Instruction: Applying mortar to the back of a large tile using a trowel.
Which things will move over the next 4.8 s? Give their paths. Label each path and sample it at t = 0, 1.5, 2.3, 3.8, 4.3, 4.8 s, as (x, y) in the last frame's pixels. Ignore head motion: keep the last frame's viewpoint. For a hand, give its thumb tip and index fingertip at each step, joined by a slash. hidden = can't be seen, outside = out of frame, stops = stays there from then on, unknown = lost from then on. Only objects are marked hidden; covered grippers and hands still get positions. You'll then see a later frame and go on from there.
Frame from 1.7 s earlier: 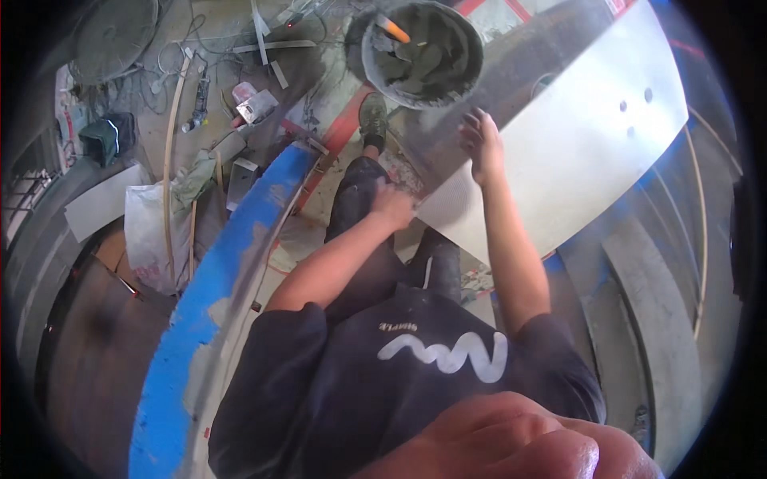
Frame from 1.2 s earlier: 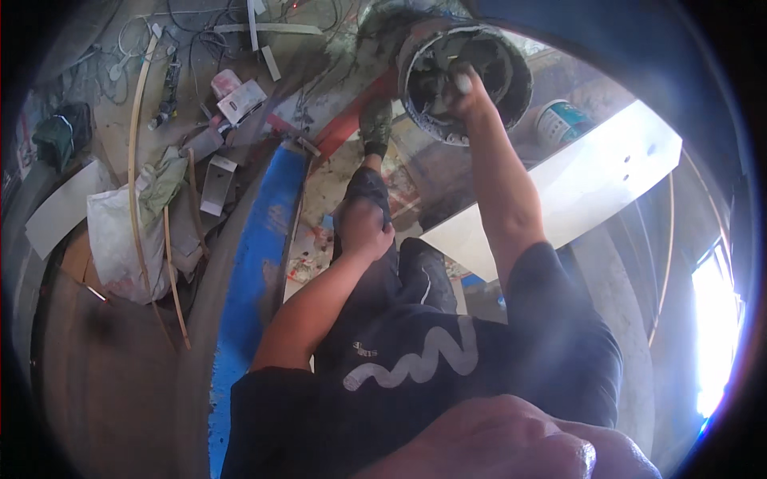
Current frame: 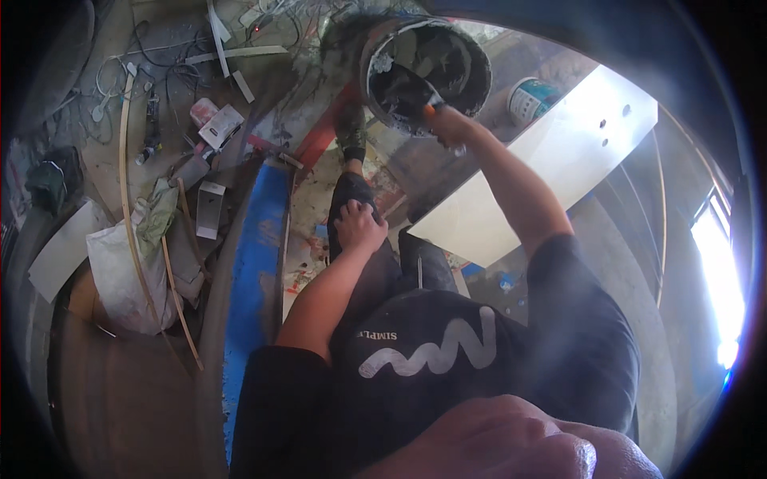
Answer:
trowel with orange handle: (425, 103) (445, 104) (435, 123) (464, 106) (462, 112) (423, 110)
left hand: (378, 221)/(367, 213) (376, 219)/(362, 212) (387, 212)/(375, 206) (369, 185)/(352, 176) (362, 185)/(349, 179) (365, 176)/(349, 172)
right hand: (431, 130)/(435, 132) (445, 129)/(443, 127) (436, 133)/(438, 138) (472, 128)/(475, 131) (442, 135)/(446, 131) (427, 144)/(432, 141)

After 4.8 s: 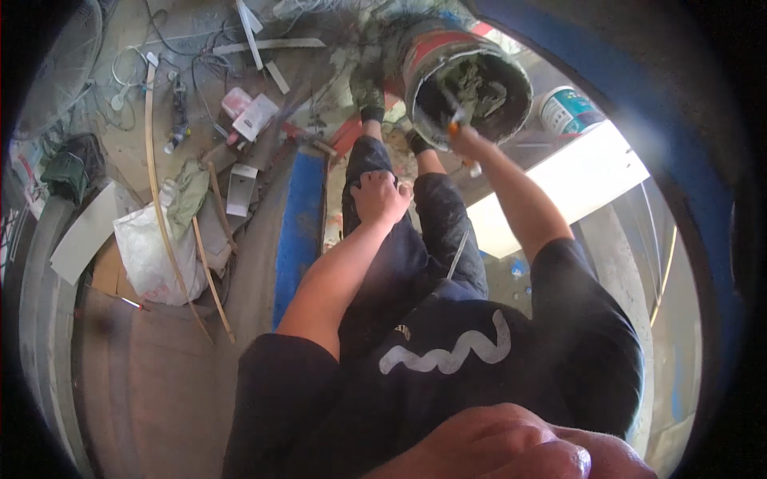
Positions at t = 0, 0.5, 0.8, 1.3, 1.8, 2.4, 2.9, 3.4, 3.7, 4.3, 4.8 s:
trowel with orange handle: (457, 121) (466, 131) (475, 130) (458, 123) (462, 118) (485, 115) (437, 109) (475, 125) (539, 202) (558, 199) (476, 98)
left hand: (401, 188)/(386, 182) (399, 181)/(384, 175) (364, 102)/(352, 98) (372, 33)/(363, 23) outside (398, 193)/(389, 184) (397, 187)/(388, 179) (399, 195)/(389, 189) (395, 193)/(386, 187) stops
right hand: (457, 151)/(462, 148) (463, 150)/(468, 156) (469, 151)/(472, 154) (451, 134)/(453, 133) (461, 133)/(463, 133) (499, 121)/(500, 123) (429, 121)/(432, 119) (472, 133)/(477, 132) (531, 207)/(531, 206) (541, 205)/(552, 201) (473, 103)/(475, 98)

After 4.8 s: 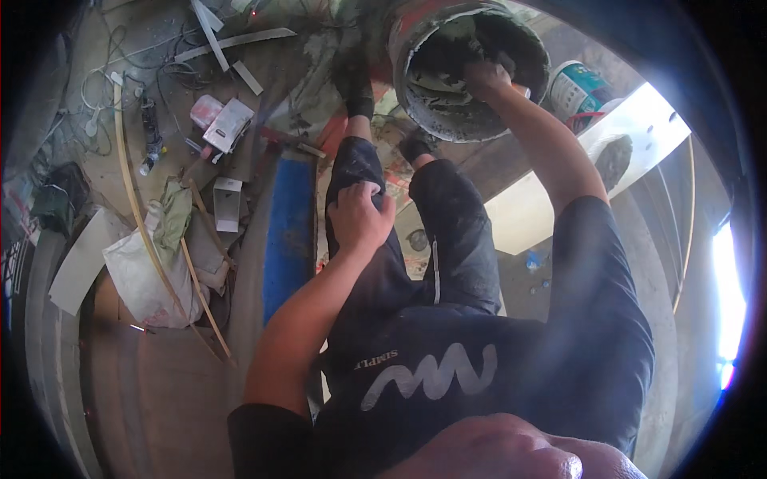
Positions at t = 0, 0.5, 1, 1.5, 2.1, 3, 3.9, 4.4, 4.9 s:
trowel with orange handle: (470, 75) (437, 78) (454, 72) (592, 203) (565, 198) (473, 59) (444, 69) (552, 188) (604, 216)
right hand: (468, 82)/(469, 76) (422, 83)/(421, 83) (450, 84)/(458, 77) (585, 210)/(584, 207) (556, 214)/(562, 208) (470, 76)/(472, 76) (432, 85)/(439, 81) (548, 202)/(544, 195) (588, 213)/(587, 219)

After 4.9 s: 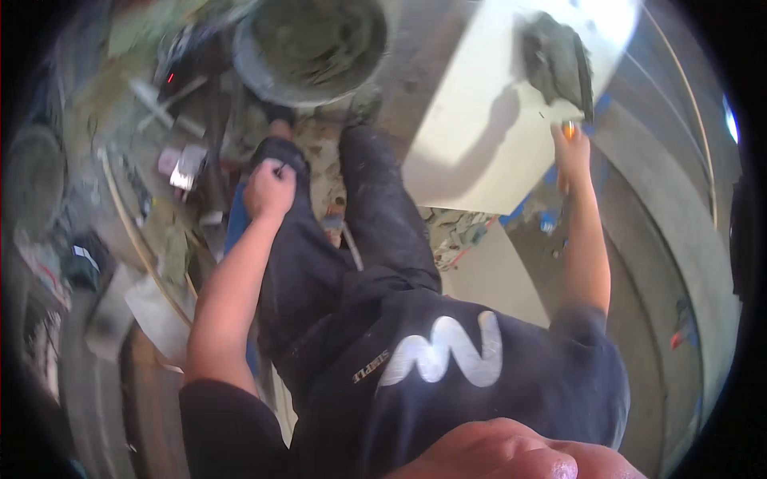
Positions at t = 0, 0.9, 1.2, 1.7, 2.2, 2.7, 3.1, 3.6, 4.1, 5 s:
trowel with orange handle: (573, 122) (390, 55) (347, 60) (346, 50) (488, 110) (559, 130) (395, 42) (371, 38) (343, 46) (511, 97)
right hand: (549, 125)/(556, 136) (394, 66)/(397, 63) (339, 63)/(346, 63) (345, 64)/(352, 55) (483, 120)/(487, 109) (535, 139)/(543, 147) (392, 60)/(397, 51) (371, 45)/(376, 46) (338, 48)/(343, 50) (505, 111)/(500, 105)

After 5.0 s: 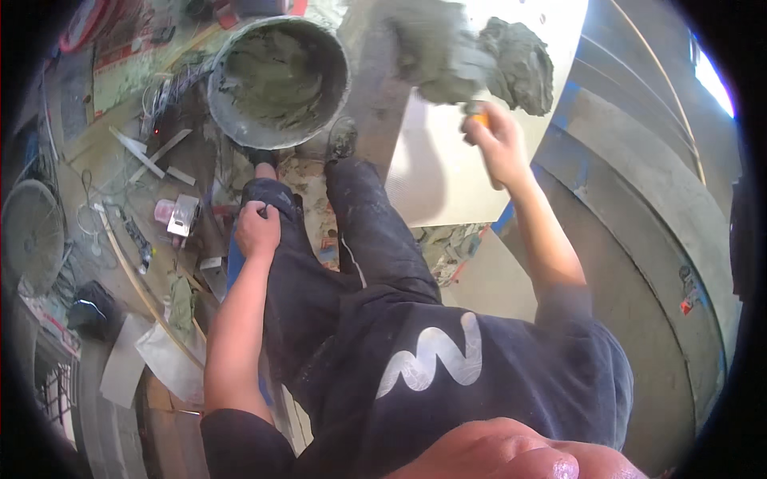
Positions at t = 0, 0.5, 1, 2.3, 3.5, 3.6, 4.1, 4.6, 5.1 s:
trowel with orange handle: (473, 109) (536, 126) (334, 38) (352, 92) (299, 77) (297, 77) (455, 117) (500, 146) (328, 47)
left hand: (270, 207)/(262, 206) (273, 205)/(266, 205) (284, 208)/(278, 207) (269, 210)/(265, 210) (271, 215)/(267, 214) (273, 215)/(268, 214) (278, 213)/(272, 214) (279, 209)/(272, 208) (285, 143)/(297, 149)
right hand: (469, 123)/(465, 118) (514, 137)/(519, 147) (347, 60)/(351, 55) (326, 90)/(334, 97) (295, 88)/(305, 83) (294, 89)/(305, 83) (444, 132)/(448, 126) (482, 162)/(496, 155) (332, 59)/(337, 56)

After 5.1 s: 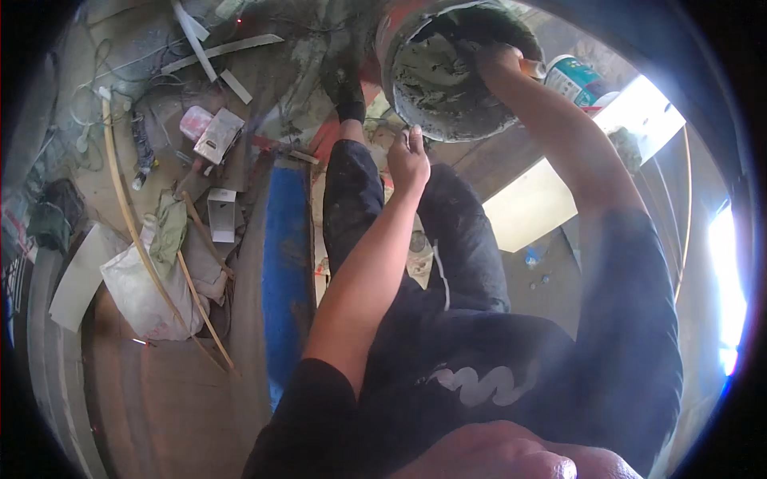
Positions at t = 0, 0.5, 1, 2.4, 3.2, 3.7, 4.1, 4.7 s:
trowel with orange handle: (485, 53) (461, 89) (439, 77) (534, 175) (430, 96) (425, 89) (514, 148) (577, 201)
left hand: (412, 130)/(413, 138) (414, 133)/(415, 139) (401, 134)/(402, 138) (387, 214)/(365, 198) (395, 120)/(382, 130) (389, 113)/(373, 132) (362, 173)/(354, 180) (345, 257)/(311, 246)
right hand: (484, 66)/(486, 65) (461, 93)/(464, 90) (442, 86)/(446, 84) (523, 195)/(530, 189) (421, 111)/(424, 106) (416, 102)/(422, 101) (511, 159)/(504, 160) (561, 209)/(556, 214)

